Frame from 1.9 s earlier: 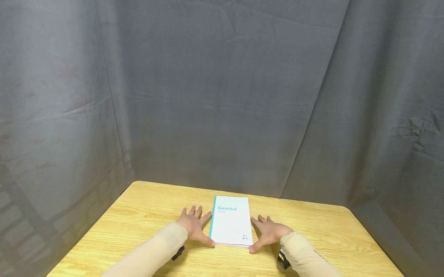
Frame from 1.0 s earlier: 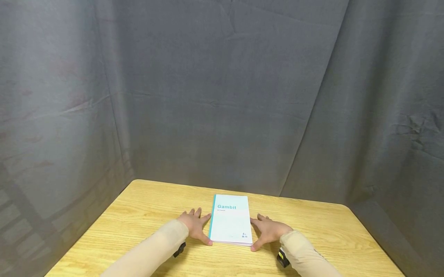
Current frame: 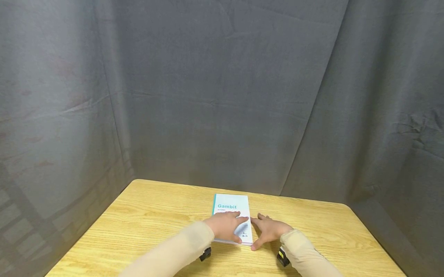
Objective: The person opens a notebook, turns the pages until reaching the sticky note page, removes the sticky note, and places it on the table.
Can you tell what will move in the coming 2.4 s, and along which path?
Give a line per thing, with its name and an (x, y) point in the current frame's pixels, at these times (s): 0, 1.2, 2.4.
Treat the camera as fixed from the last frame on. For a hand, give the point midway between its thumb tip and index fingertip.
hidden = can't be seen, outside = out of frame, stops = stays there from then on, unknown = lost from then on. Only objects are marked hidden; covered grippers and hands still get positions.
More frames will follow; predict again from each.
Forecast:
left hand: (248, 234) (251, 245) (237, 217)

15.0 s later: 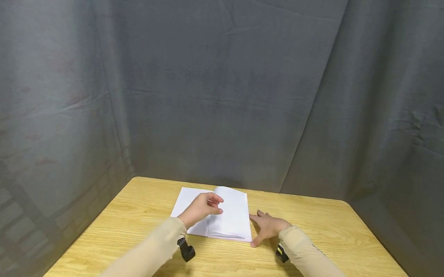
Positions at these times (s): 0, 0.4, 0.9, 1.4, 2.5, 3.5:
left hand: (224, 210) (238, 225) (239, 236) (239, 238) (236, 232) (224, 214)

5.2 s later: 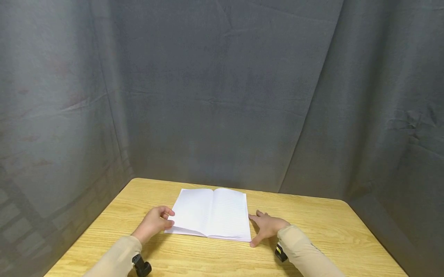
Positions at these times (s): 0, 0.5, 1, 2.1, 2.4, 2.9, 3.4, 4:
left hand: (173, 223) (172, 230) (172, 231) (173, 222) (183, 214) (218, 215) (234, 225) (237, 235)

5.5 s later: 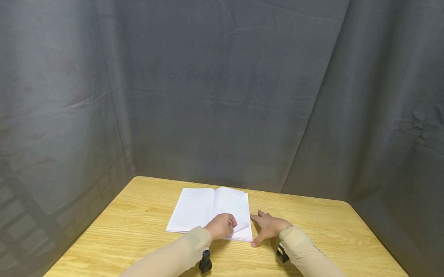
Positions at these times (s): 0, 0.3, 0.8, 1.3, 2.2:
left hand: (235, 233) (237, 225) (236, 231) (236, 230) (223, 215)

